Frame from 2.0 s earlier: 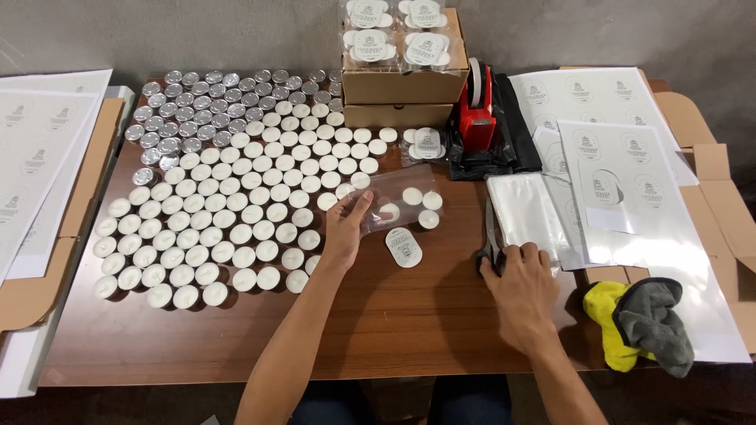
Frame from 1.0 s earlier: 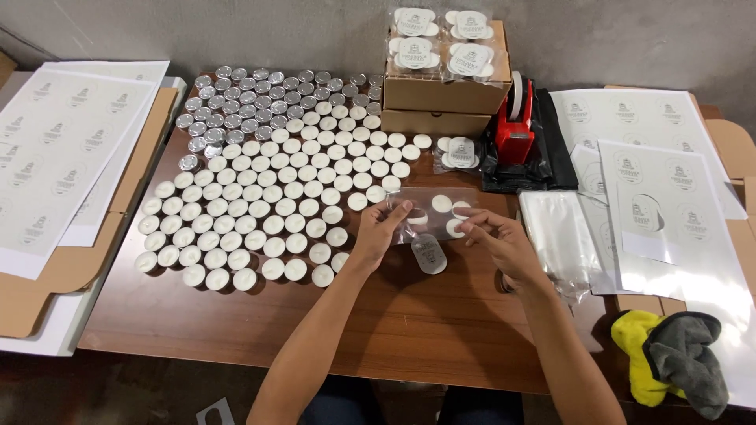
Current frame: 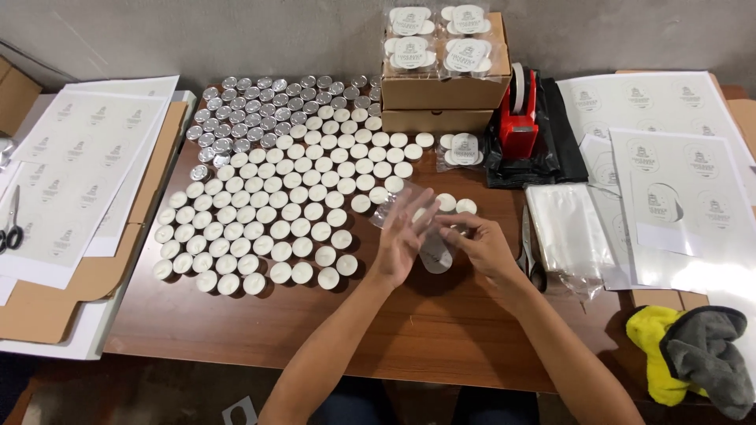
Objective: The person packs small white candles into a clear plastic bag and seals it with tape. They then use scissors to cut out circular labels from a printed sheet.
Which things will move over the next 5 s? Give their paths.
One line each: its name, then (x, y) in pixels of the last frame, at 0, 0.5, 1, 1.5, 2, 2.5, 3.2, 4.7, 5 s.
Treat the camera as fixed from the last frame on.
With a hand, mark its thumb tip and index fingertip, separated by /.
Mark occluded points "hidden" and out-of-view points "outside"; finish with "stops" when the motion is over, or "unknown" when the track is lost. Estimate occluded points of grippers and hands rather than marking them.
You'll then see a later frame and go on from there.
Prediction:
clear plastic bag: (411, 216) (414, 219) (411, 217) (408, 217) (411, 219) (425, 223) (429, 229) (448, 224) (445, 222)
white tealight candle: hidden hidden hidden (466, 224) (468, 229) (450, 225) (436, 216) (422, 211) (421, 208)
left hand: (400, 208)/(411, 189) (414, 215)/(410, 190) (394, 206)/(402, 185) (388, 204)/(398, 184) (396, 207)/(400, 186) (421, 225)/(415, 194) (431, 235)/(428, 205) (407, 208)/(419, 199) (407, 204)/(420, 195)
right hand: (432, 233)/(432, 217) (431, 235)/(426, 227) (455, 230)/(453, 227) (459, 234)/(477, 223) (463, 242)/(479, 226) (448, 243)/(454, 216) (462, 230)/(457, 222) (511, 202)/(506, 200) (467, 221)/(476, 204)

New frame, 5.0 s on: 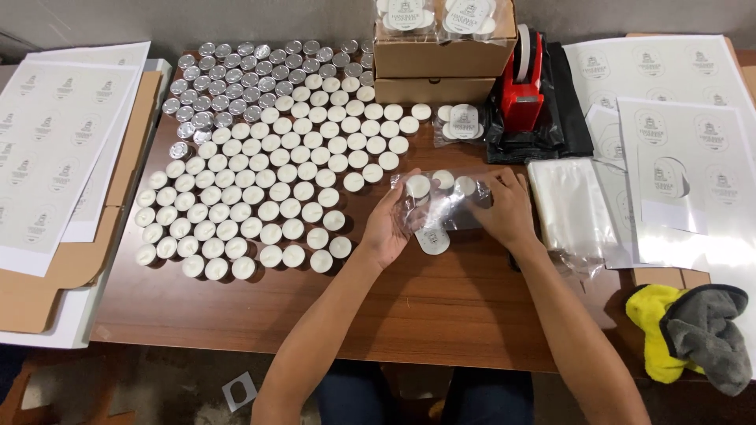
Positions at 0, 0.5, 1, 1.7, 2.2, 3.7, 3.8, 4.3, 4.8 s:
clear plastic bag: (443, 201) (445, 202) (458, 210) (455, 211) (454, 211) (441, 196) (440, 197) (448, 205) (447, 205)
white tealight candle: (417, 187) (417, 187) (435, 197) (431, 197) (427, 198) (408, 185) (408, 185) (419, 193) (420, 194)
white tealight candle: (464, 185) (497, 191) (468, 200) (456, 195) (453, 192) (431, 178) (432, 178) (443, 188) (445, 188)
white tealight candle: (442, 179) (442, 179) (442, 179) (442, 179) (442, 179) (490, 175) (487, 178) (456, 212) (445, 213)
left hand: (402, 183)/(416, 172) (400, 184)/(415, 173) (421, 194)/(435, 185) (422, 196)/(435, 184) (419, 195)/(434, 182) (398, 179)/(414, 168) (399, 179)/(414, 168) (418, 187)/(425, 174) (415, 190)/(423, 180)
right hand: (465, 198)/(475, 181) (493, 209)/(504, 180) (470, 217)/(472, 185) (476, 203)/(474, 191) (473, 209)/(472, 200) (483, 192)/(497, 165) (482, 195)/(497, 167) (464, 221)/(458, 192) (470, 212)/(461, 206)

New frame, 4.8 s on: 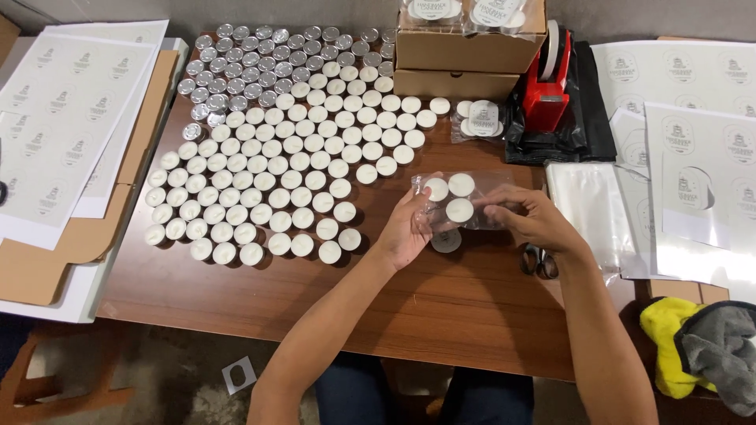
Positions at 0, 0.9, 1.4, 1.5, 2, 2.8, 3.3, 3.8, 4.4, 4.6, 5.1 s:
clear plastic bag: (462, 202) (445, 177) (435, 174) (437, 175) (448, 183) (460, 197) (457, 196) (452, 179) (468, 196) (460, 197) (447, 181)
white tealight candle: (435, 189) (409, 172) (402, 167) (404, 168) (413, 174) (432, 185) (432, 187) (421, 181) (448, 200) (445, 198) (426, 193)
white tealight candle: (461, 184) (433, 162) (425, 158) (427, 159) (438, 167) (458, 181) (458, 182) (445, 171) (475, 203) (471, 197) (452, 189)
white tealight candle: (459, 210) (412, 197) (404, 192) (407, 193) (415, 199) (431, 209) (432, 212) (428, 209) (451, 220) (448, 215) (433, 209)
white tealight candle: hidden hidden hidden (469, 178) (504, 171) (470, 203) (457, 206) (451, 197) (476, 220) (473, 213) (457, 206)
left hand: (430, 185)/(439, 175) (400, 168)/(415, 156) (391, 160)/(412, 155) (394, 162)/(413, 155) (404, 170)/(420, 156) (428, 187)/(436, 170) (428, 188)/(436, 171) (415, 187)/(417, 169) (442, 190)/(450, 173) (447, 188)/(457, 188) (425, 178)/(439, 169)
right hand: (485, 210)/(476, 203) (508, 183)/(502, 176) (454, 214)/(461, 192) (467, 195)/(481, 177) (498, 185)/(514, 162) (482, 219)/(478, 189) (491, 203)/(478, 196) (471, 194)/(468, 191) (485, 183)/(480, 182) (482, 181)/(480, 175) (468, 181)/(473, 167)

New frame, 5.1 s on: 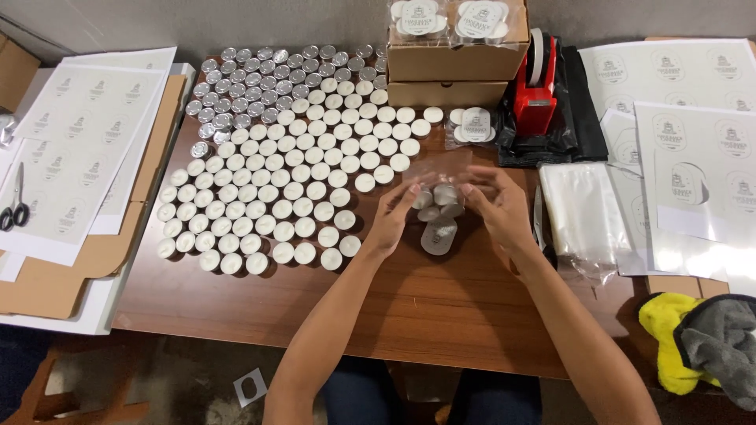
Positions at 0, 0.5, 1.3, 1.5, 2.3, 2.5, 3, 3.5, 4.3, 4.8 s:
clear plastic bag: (439, 187) (429, 174) (438, 193) (436, 195) stops
oval printed label: (438, 236) (443, 239) (478, 121) (449, 139) (440, 177) (436, 184) (439, 195) (437, 195) (434, 206) (438, 213)
left hand: (418, 185)/(432, 175) (404, 179)/(416, 164) (426, 194)/(435, 171) (425, 194)/(434, 173) (428, 210)/(433, 178) (427, 214)/(435, 180) (428, 210)/(434, 178) stops
right hand: (459, 185)/(465, 172) (436, 259)/(448, 220) (484, 126)/(489, 114) (457, 149)/(450, 117) (447, 161)/(439, 155) (447, 168)/(434, 160) (445, 173)/(441, 172) (440, 174)/(452, 187) (425, 200)/(441, 194) (426, 205)/(441, 197)

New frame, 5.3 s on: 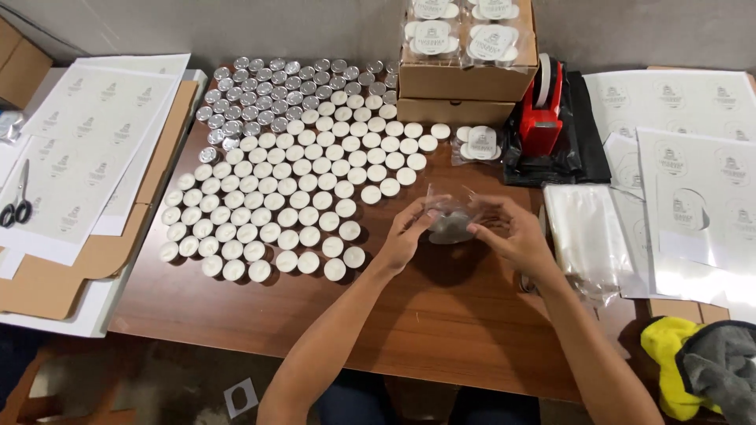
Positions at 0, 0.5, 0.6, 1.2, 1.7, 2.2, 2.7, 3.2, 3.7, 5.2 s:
clear plastic bag: (450, 216) (459, 221) (462, 222) (474, 223) (476, 224) (472, 218) (472, 221) (471, 222) (476, 223) (468, 240)
oval printed label: (450, 227) (457, 233) (461, 234) (474, 232) (475, 236) (471, 232) (471, 233) (472, 234) (474, 237) (466, 251)
left hand: (436, 211)/(450, 199) (439, 209)/(462, 199) (440, 210)/(459, 197) (450, 223)/(456, 215) (452, 224)/(453, 214) (452, 216)/(449, 216) (448, 219)/(445, 209) (455, 223)/(451, 217) (452, 222)/(450, 218) (445, 231)/(447, 240)
right hand: (467, 227)/(473, 201) (476, 227)/(478, 216) (480, 223)/(482, 218) (489, 222)/(492, 214) (491, 218)/(492, 217) (495, 215)/(493, 217) (493, 217)/(493, 219) (496, 220)/(495, 221) (498, 217)/(503, 224) (479, 247)/(487, 234)

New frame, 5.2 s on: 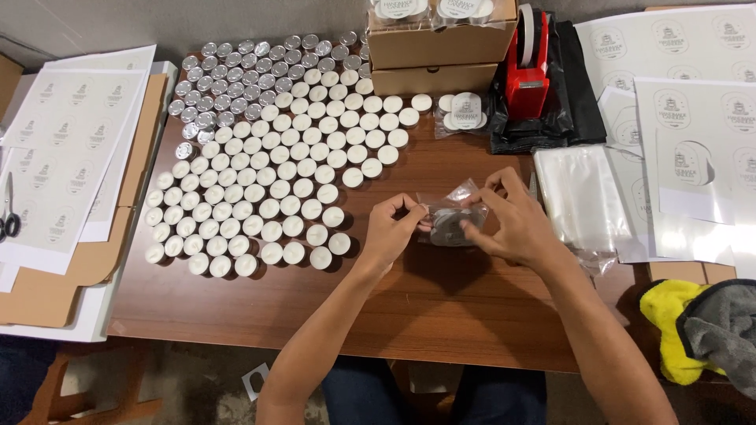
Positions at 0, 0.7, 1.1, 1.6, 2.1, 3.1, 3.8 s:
oval printed label: (450, 228) hidden hidden hidden (450, 211) (444, 206) (443, 206)
left hand: (426, 208)/(429, 218) (440, 230)/(446, 210) (436, 219)/(445, 204) (436, 218)/(439, 189) (436, 206)/(436, 190) (445, 209)/(438, 200) (449, 209)/(441, 200)
right hand: (463, 222)/(471, 208) (461, 228)/(474, 211) (478, 204)/(479, 192) (462, 224)/(461, 193) (458, 211)/(463, 199) (452, 209)/(465, 198) (530, 70)/(537, 71)

